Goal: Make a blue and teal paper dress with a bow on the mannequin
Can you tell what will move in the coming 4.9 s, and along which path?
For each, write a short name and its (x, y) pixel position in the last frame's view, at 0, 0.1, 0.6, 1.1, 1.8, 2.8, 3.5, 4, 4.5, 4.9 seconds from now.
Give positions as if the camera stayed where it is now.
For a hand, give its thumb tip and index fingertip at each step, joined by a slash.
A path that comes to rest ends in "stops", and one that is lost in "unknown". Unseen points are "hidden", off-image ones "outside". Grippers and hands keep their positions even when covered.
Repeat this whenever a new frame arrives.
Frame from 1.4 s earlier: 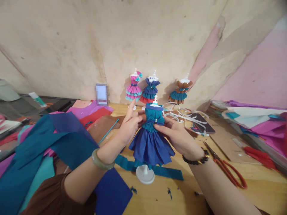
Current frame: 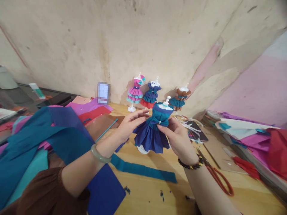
mannequin in blue and teal paper dress with bow: (155, 127) (155, 128) (154, 128) (149, 121) (146, 122) (153, 127) stops
narrow teal paper strip: (143, 170) (143, 170) (143, 170) (143, 170) (143, 170) (142, 172) (155, 200) (167, 187) (178, 213) (174, 204)
left hand: (146, 119)/(149, 111) (149, 121)/(153, 116) (149, 122)/(153, 116) (148, 124)/(145, 110) (146, 125)/(141, 113) (148, 133)/(139, 112) (166, 199)/(166, 172) (152, 178)/(154, 162) (176, 188)/(174, 172) (188, 187)/(179, 162)
right hand: (157, 125)/(159, 117) (157, 124)/(159, 118) (156, 127)/(158, 118) (167, 136)/(168, 121) (160, 158)/(156, 152) (156, 171)/(158, 171) (165, 197)/(159, 182) (180, 164)/(175, 156) (180, 167)/(175, 157) (177, 168)/(175, 163)

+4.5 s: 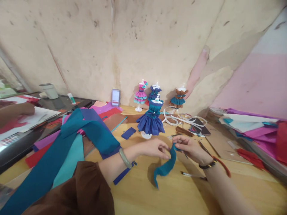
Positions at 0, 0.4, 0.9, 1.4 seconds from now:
narrow teal paper strip: (167, 167) (164, 161) (157, 159) (157, 166)
left hand: (171, 161)/(172, 153) (178, 156)/(174, 144) (169, 161)/(170, 157) (167, 160)/(169, 152)
right hand: (174, 146)/(172, 142) (172, 148)/(172, 146) (178, 155)/(178, 158) (178, 139)/(176, 134)

